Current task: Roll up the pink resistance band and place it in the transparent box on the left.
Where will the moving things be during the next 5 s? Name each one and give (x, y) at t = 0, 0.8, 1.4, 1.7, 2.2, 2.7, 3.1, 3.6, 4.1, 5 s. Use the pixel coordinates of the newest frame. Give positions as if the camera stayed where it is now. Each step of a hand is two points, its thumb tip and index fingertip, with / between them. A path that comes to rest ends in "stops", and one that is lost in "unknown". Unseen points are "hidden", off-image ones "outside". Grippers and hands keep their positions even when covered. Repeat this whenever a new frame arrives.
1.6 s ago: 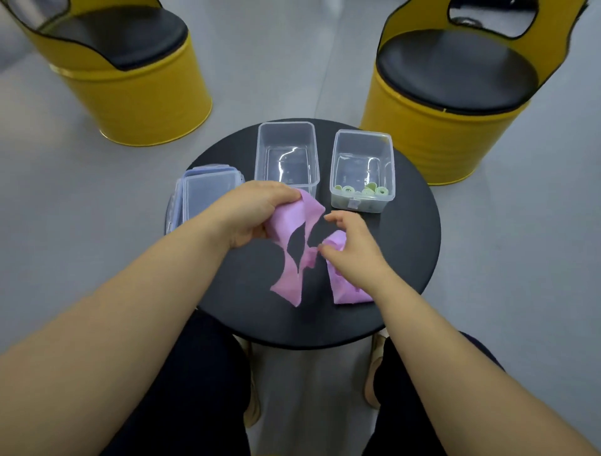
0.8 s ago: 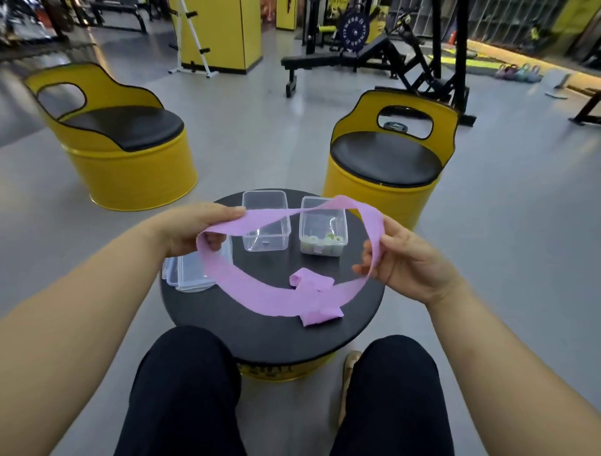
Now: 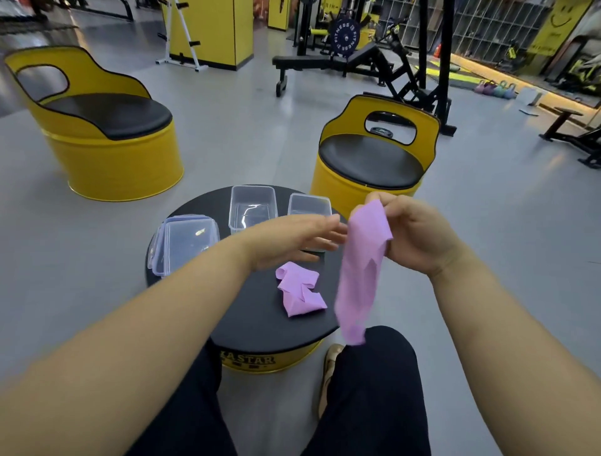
pink resistance band: (362, 268) (381, 232) (331, 226) (331, 198) (311, 205) (308, 209) (289, 253) (309, 269) (325, 244) (339, 225)
left hand: (341, 222)/(351, 237) (354, 248)/(354, 258) (290, 131)/(317, 129) (254, 137)/(271, 132) (231, 179)/(240, 176) (256, 150)/(273, 141) (316, 189)/(323, 172) (330, 207)/(343, 160) (329, 195)/(328, 196) (341, 162)/(346, 164)
right hand: (370, 221)/(379, 221) (416, 202)/(419, 211) (384, 228)/(382, 230) (384, 218)/(374, 237) (386, 233)/(372, 217) (358, 258)/(363, 254) (324, 198)/(321, 197) (325, 201)/(322, 198) (343, 187)/(322, 187) (350, 158)/(351, 153)

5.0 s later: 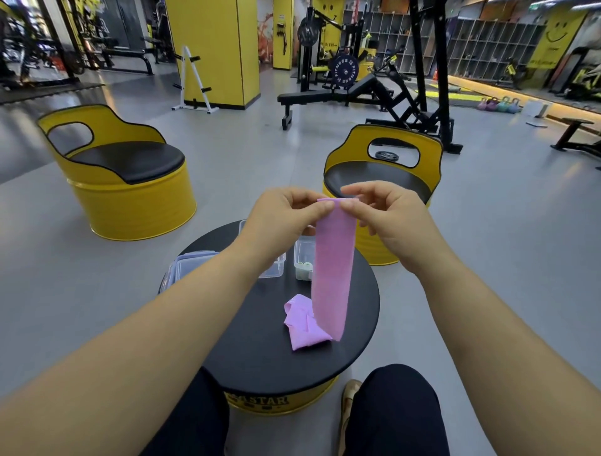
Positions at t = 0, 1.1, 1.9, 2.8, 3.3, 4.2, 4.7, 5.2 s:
pink resistance band: (333, 265) (321, 300) (320, 294) (312, 293) (318, 294) (308, 293) (307, 310) (311, 299)
left hand: (331, 204)/(336, 206) (325, 222)/(328, 224) (320, 228)/(331, 221) (324, 234)/(329, 233) (318, 239)/(325, 234) (318, 246)/(319, 242) stops
right hand: (340, 199)/(341, 194) (334, 224)/(333, 224) (337, 227)/(331, 220) (326, 236)/(319, 228) (325, 235)/(319, 236) (321, 248)/(320, 239) (324, 249)/(321, 240) (330, 238)/(322, 230)

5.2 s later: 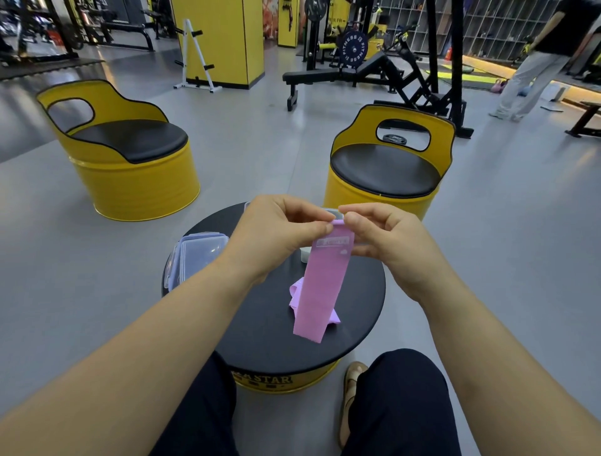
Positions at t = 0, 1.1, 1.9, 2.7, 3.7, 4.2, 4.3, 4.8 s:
pink resistance band: (324, 280) (316, 286) (321, 281) (318, 282) (313, 275) (296, 310) (295, 311) (300, 302)
left hand: (329, 228)/(336, 220) (327, 231)/(329, 222) (326, 234)/(330, 222) (327, 238)/(330, 225) (323, 237)/(334, 242) (318, 265)/(329, 277) (321, 269)/(331, 280) (324, 262)/(332, 282)
right hand: (347, 216)/(337, 208) (334, 228)/(329, 217) (336, 229)/(329, 220) (334, 232)/(328, 223) (328, 247)/(324, 232) (329, 300)/(298, 254) (325, 309)/(297, 259) (333, 298)/(305, 257)

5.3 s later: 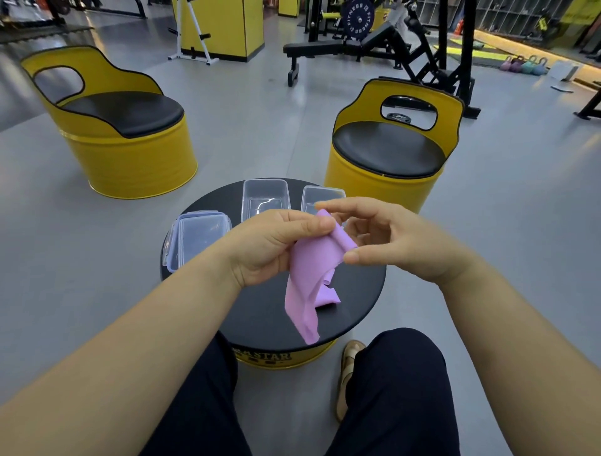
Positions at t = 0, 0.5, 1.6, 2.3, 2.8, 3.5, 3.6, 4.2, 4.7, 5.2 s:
pink resistance band: (312, 266) (324, 243) (322, 252) (318, 255) (315, 297) (340, 278) (335, 275) (332, 275) (318, 284) (333, 275)
left hand: (337, 229)/(346, 246) (333, 207)/(344, 204) (331, 217)/(333, 200) (336, 222)/(327, 214) (340, 256)/(352, 267) (361, 266)/(369, 255) (358, 268)/(369, 249) (356, 264)/(356, 260) (353, 270)/(366, 255) (355, 242)/(360, 254)
right hand: (341, 261)/(316, 213) (338, 204)/(338, 198) (342, 218)/(344, 198) (341, 227)/(339, 210) (350, 300)/(311, 249) (378, 254)/(325, 222) (378, 256)/(328, 222) (381, 254)/(333, 219) (368, 273)/(333, 228) (369, 274)/(333, 224)

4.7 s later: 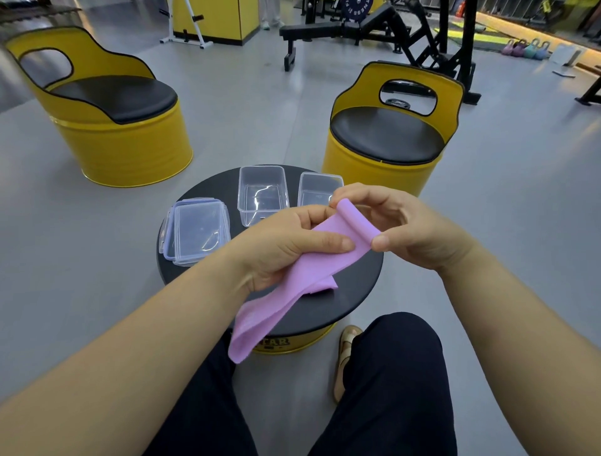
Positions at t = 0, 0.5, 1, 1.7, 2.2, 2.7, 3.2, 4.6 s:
pink resistance band: (315, 265) (330, 256) (331, 228) (340, 221) (339, 223) (339, 227) (325, 236) (349, 238)
left hand: (350, 251)/(364, 236) (352, 222)/(357, 236) (336, 189)/(348, 185) (338, 191)/(352, 171) (341, 188)/(341, 183) (335, 206)/(339, 181) (333, 216)/(341, 211) (336, 220)/(355, 235)
right hand: (365, 252)/(330, 208) (367, 254)/(330, 204) (353, 184)/(344, 184) (354, 194)/(347, 176) (350, 203)/(349, 183) (356, 194)/(348, 186) (334, 232)/(333, 188) (386, 231)/(345, 190)

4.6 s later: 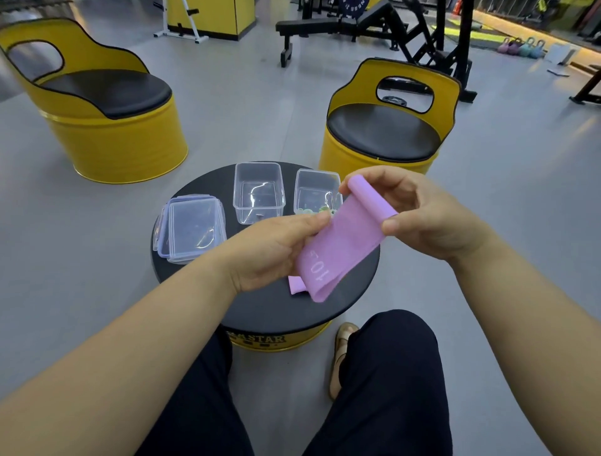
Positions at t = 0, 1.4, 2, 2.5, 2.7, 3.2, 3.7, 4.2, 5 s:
pink resistance band: (346, 235) (321, 264) (324, 291) (327, 299) (334, 258) (332, 235) (330, 239) (334, 239) (326, 236)
left hand: (333, 217)/(352, 232) (290, 295)/(301, 266) (349, 259)/(355, 258) (346, 274)/(354, 266) (343, 252)/(344, 240) (334, 229)/(330, 207) (330, 223)/(330, 207) (332, 231)/(330, 203) (325, 239)/(323, 218)
right hand: (383, 228)/(342, 186) (342, 271)/(327, 233) (347, 295)/(308, 259) (355, 298)/(313, 258) (347, 260)/(325, 209) (341, 206)/(330, 214) (338, 221)/(334, 203) (340, 224)/(332, 214) (334, 232)/(330, 220)

